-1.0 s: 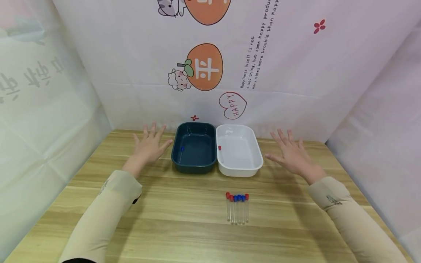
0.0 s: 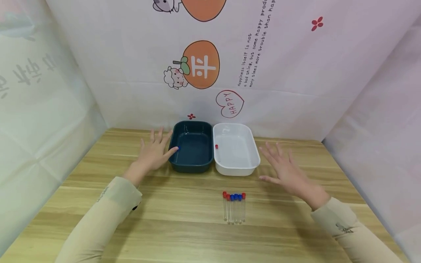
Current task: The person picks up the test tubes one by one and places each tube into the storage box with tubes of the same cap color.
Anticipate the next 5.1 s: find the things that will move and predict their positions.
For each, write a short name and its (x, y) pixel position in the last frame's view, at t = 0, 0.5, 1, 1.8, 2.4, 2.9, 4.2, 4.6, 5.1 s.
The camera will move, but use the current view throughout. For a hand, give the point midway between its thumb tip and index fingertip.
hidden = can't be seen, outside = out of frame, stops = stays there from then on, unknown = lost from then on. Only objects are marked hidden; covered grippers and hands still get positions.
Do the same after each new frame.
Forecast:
right hand: (264, 162) (259, 174) (256, 183) unknown

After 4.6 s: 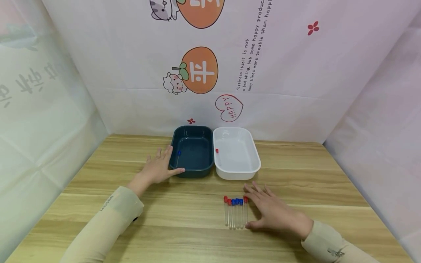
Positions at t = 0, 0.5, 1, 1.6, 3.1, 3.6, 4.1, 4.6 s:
clear test tube with red cap: (247, 211) (245, 210) (243, 210) (242, 198) (243, 166) (240, 162) (238, 156) (235, 154)
right hand: (248, 209) (247, 207) (246, 206) (244, 193) (246, 165) (243, 161) (242, 156) (238, 154)

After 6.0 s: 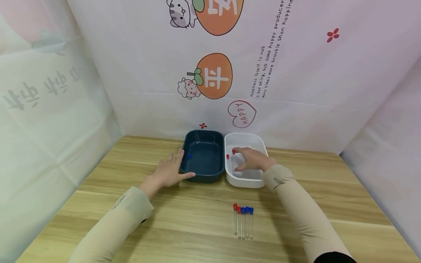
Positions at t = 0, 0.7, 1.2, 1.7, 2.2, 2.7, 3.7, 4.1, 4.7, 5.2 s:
right hand: (237, 160) (237, 163) (236, 162) (236, 163) (235, 162) (236, 160) (245, 156) (252, 156) (259, 163) (264, 176)

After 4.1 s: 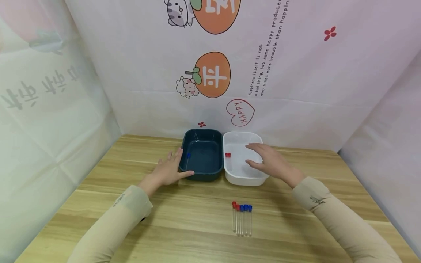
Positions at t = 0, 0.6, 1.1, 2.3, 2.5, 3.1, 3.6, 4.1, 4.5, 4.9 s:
right hand: (250, 154) (257, 161) (262, 175) (260, 205) (259, 209) (255, 216) (255, 218) (253, 217) stops

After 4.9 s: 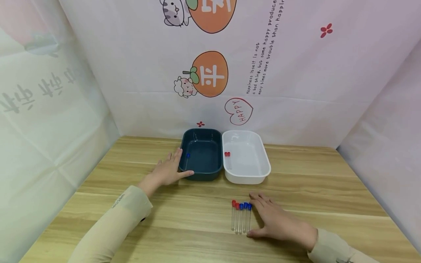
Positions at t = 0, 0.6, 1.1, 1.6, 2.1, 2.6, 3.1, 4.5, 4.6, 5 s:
clear test tube with blue cap: (249, 219) (252, 215) (254, 208) (259, 186) (256, 180) (244, 168) (230, 159) (203, 152) stops
right hand: (252, 215) (255, 211) (257, 204) (261, 185) (258, 178) (248, 169) (234, 159) (206, 151) stops

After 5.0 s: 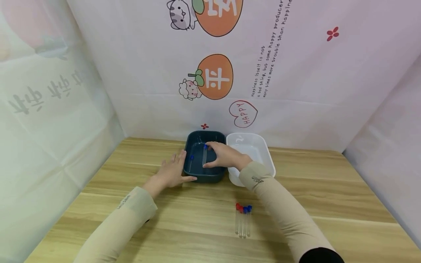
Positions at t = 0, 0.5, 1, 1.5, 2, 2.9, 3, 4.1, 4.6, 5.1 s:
clear test tube with blue cap: (205, 156) (198, 159) (196, 161) (195, 163) stops
right hand: (208, 155) (202, 159) (200, 160) (198, 162) (198, 162) (196, 163) (196, 163) (198, 159) (199, 158) (204, 155)

